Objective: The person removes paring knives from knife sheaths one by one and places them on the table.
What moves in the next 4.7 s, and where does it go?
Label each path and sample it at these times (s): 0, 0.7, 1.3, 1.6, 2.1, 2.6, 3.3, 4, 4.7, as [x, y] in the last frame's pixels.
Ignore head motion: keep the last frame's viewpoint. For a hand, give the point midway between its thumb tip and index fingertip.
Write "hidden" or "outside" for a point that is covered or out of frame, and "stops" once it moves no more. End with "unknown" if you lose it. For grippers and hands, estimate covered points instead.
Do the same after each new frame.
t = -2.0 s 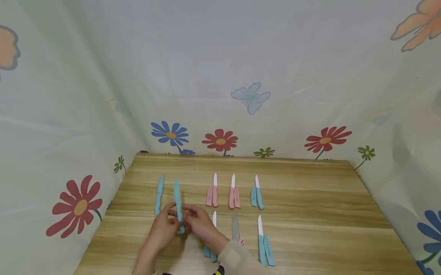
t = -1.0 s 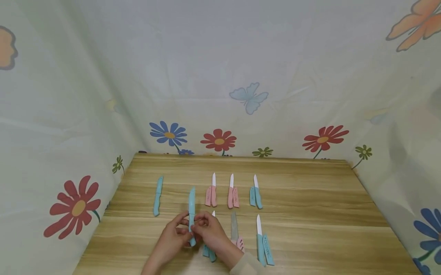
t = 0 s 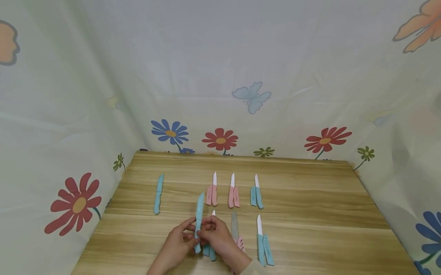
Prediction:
teal knife sheath: [201, 205] [205, 209] [207, 210] [207, 211] [208, 212] [207, 212] [208, 212] [207, 210] [208, 205]
left hand: [202, 227] [205, 230] [207, 234] [207, 234] [207, 236] stops
right hand: [203, 225] [209, 213] [211, 210] [211, 208] [214, 204] [213, 205] [213, 204] [213, 202] [213, 197]

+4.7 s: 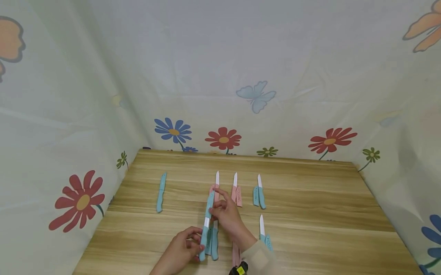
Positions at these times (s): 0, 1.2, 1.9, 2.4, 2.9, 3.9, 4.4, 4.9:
teal-handled paring knife: [205, 235] [205, 236] [204, 236] [196, 232] [183, 229] stops
teal knife sheath: [210, 204] [216, 194] [216, 195] [213, 197] [206, 206] [188, 233] [188, 235] [186, 238]
left hand: [208, 237] [210, 240] [208, 240] [199, 237] [188, 234] [181, 233] stops
right hand: [215, 196] [222, 186] [222, 186] [218, 190] [211, 198] [194, 225] [194, 227] [191, 231]

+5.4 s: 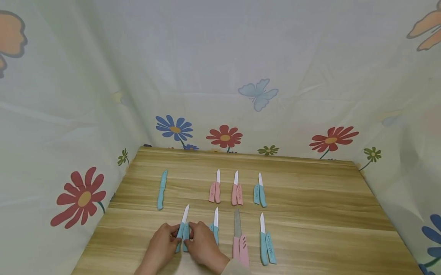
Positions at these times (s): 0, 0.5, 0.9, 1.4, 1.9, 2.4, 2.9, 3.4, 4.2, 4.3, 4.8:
left hand: [184, 230] [184, 230] [184, 231] [186, 232] [187, 231] [186, 230] [184, 226] [177, 215] [164, 206] stops
right hand: [192, 230] [193, 228] [193, 228] [195, 227] [195, 227] [195, 227] [193, 223] [189, 216] [183, 208] [181, 207] [174, 209]

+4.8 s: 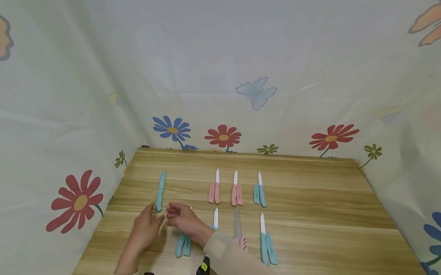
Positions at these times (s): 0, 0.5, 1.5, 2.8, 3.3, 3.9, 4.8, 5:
teal-handled paring knife: [161, 194] [160, 195] [162, 202] [169, 206] [174, 207] [181, 211] [197, 214] [200, 215]
teal knife sheath: [163, 180] [163, 180] [162, 186] [167, 188] [171, 188] [179, 191] [197, 194] [201, 194]
left hand: [164, 206] [165, 206] [162, 205] [174, 210] [179, 211] [186, 212] [201, 216] [204, 217]
right hand: [173, 211] [170, 211] [172, 212] [177, 209] [181, 211] [187, 215] [202, 218] [205, 219]

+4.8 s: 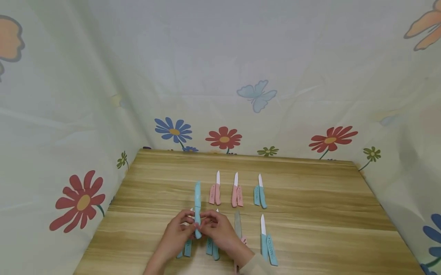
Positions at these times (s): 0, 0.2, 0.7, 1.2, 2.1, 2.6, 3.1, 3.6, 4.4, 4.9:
teal-handled paring knife: [198, 215] [201, 215] [210, 218] [218, 222] [222, 227] [225, 229] [225, 230] stops
teal knife sheath: [198, 194] [202, 195] [211, 197] [220, 200] [224, 204] [227, 206] stops
left hand: [202, 216] [205, 217] [213, 220] [221, 223] [226, 228] [228, 230] [229, 232] [230, 234] stops
right hand: [203, 219] [206, 219] [214, 222] [222, 226] [230, 214] [231, 207] [233, 203] stops

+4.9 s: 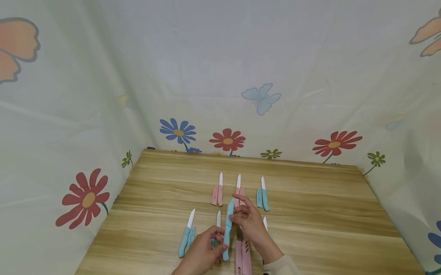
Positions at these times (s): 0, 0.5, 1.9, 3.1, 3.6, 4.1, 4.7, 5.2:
teal-handled paring knife: [227, 234] [227, 233] [226, 232] [226, 233] [227, 236] [227, 236] [226, 234] [218, 223]
teal knife sheath: [230, 211] [230, 211] [230, 206] [231, 200] [236, 194] [238, 194] [236, 194] [233, 196]
left hand: [231, 237] [231, 237] [230, 236] [229, 238] [230, 242] [230, 243] [230, 241] [221, 228]
right hand: [234, 203] [234, 203] [233, 198] [234, 191] [239, 186] [242, 184] [241, 185] [238, 187]

